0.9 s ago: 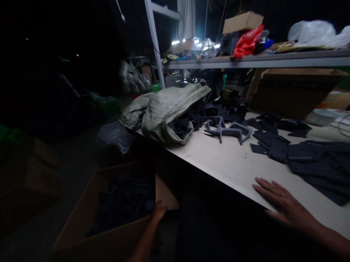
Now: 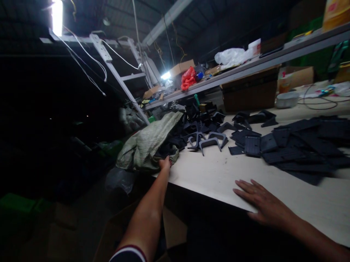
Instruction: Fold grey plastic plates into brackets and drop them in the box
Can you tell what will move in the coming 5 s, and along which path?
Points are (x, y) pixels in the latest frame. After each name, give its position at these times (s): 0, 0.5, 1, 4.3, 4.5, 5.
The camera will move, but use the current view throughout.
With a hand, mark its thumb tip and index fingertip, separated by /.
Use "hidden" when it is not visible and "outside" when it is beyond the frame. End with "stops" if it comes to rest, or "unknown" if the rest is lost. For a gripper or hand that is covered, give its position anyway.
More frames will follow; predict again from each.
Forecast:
grey U-shaped plastic bracket: (195, 142) (195, 142) (196, 139) hidden (193, 151) (193, 151)
grey plastic plate with keyhole: hidden hidden hidden outside outside (309, 159)
left hand: (171, 154)/(170, 156) (189, 149)/(185, 146) (201, 146)/(198, 145) unknown
right hand: (253, 210)/(233, 191) (255, 212)/(233, 190) (256, 213)/(233, 189) outside outside (345, 161)/(345, 156)

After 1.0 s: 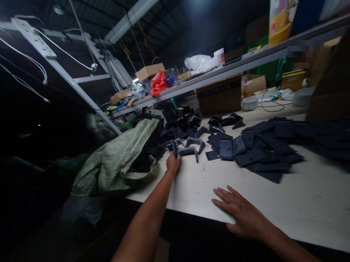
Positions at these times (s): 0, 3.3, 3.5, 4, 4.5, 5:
grey U-shaped plastic bracket: (174, 148) hidden (171, 161) (171, 162) (171, 166) (172, 172)
grey plastic plate with keyhole: hidden (329, 141) (308, 137) (272, 162) (248, 188) (240, 190)
right hand: (235, 224)/(212, 201) (301, 149)/(302, 148) (325, 139)/(326, 137) (298, 163)/(297, 157) (258, 193)/(271, 204) (241, 199)/(240, 185)

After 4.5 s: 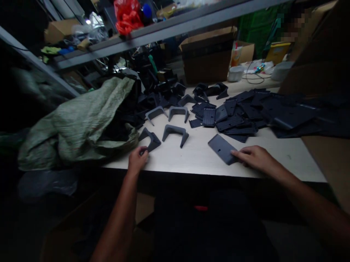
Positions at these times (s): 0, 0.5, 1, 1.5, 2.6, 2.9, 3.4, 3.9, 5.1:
grey U-shaped plastic bracket: (152, 135) (153, 140) (138, 159) (175, 191) (172, 184) (168, 184) (175, 178) (176, 184) (168, 182)
grey plastic plate with keyhole: (223, 148) (217, 151) (220, 151) (210, 157) (179, 185) (178, 187) (185, 193) (183, 191) (186, 176)
right hand: (231, 151)/(238, 159) (217, 157)/(217, 147) (218, 159)/(219, 145) (211, 163)/(209, 150) (181, 201)/(176, 182) (180, 205)/(175, 184) (183, 185)/(181, 182) (183, 200)/(187, 196) (193, 157)/(197, 160)

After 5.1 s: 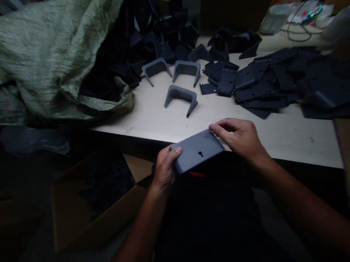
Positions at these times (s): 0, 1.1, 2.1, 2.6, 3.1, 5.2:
grey U-shaped plastic bracket: (175, 154) (183, 147) (170, 158) hidden hidden (114, 168)
grey plastic plate with keyhole: (198, 150) (192, 158) (186, 161) (199, 170) (192, 150) (124, 167)
left hand: (180, 148)/(183, 152) (184, 142)/(188, 141) (169, 140)/(177, 143) (183, 154)/(180, 164) (177, 156)/(184, 152) (97, 171)/(103, 167)
right hand: (210, 128)/(212, 132) (192, 159)/(186, 159) (196, 153)/(190, 158) unknown

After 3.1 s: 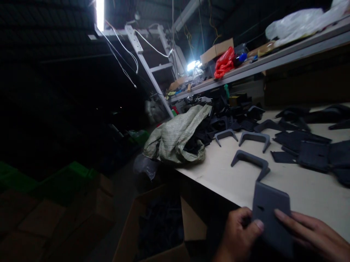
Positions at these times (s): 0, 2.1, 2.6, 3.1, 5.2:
grey plastic plate with keyhole: (272, 220) (195, 208) hidden hidden hidden
grey U-shaped plastic bracket: (250, 160) (250, 160) (250, 160) (250, 160) (274, 169)
left hand: (255, 217)/(260, 219) (180, 201)/(183, 199) (194, 244)/(196, 248) (211, 253)/(211, 259) (151, 140)/(153, 138)

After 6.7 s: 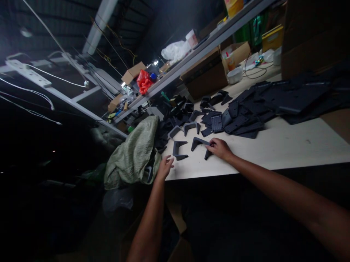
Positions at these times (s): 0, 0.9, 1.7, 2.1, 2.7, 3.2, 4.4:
grey U-shaped plastic bracket: (202, 144) (199, 142) (193, 147) (193, 147) (193, 147) (193, 147) (190, 159)
grey plastic plate with keyhole: hidden hidden (279, 96) (279, 96) (272, 103) (267, 112) (228, 147)
left hand: (174, 158)/(172, 156) (186, 160)/(185, 160) (191, 163)/(191, 164) (191, 165)/(192, 165) (191, 165)/(192, 165) (187, 152)/(190, 152) (185, 164)/(187, 165)
right hand: (206, 146)/(210, 146) (205, 146)/(208, 146) (201, 152)/(200, 144) (251, 110)/(261, 99) (263, 106)/(280, 96) (253, 120)/(265, 101) (226, 154)/(224, 142)

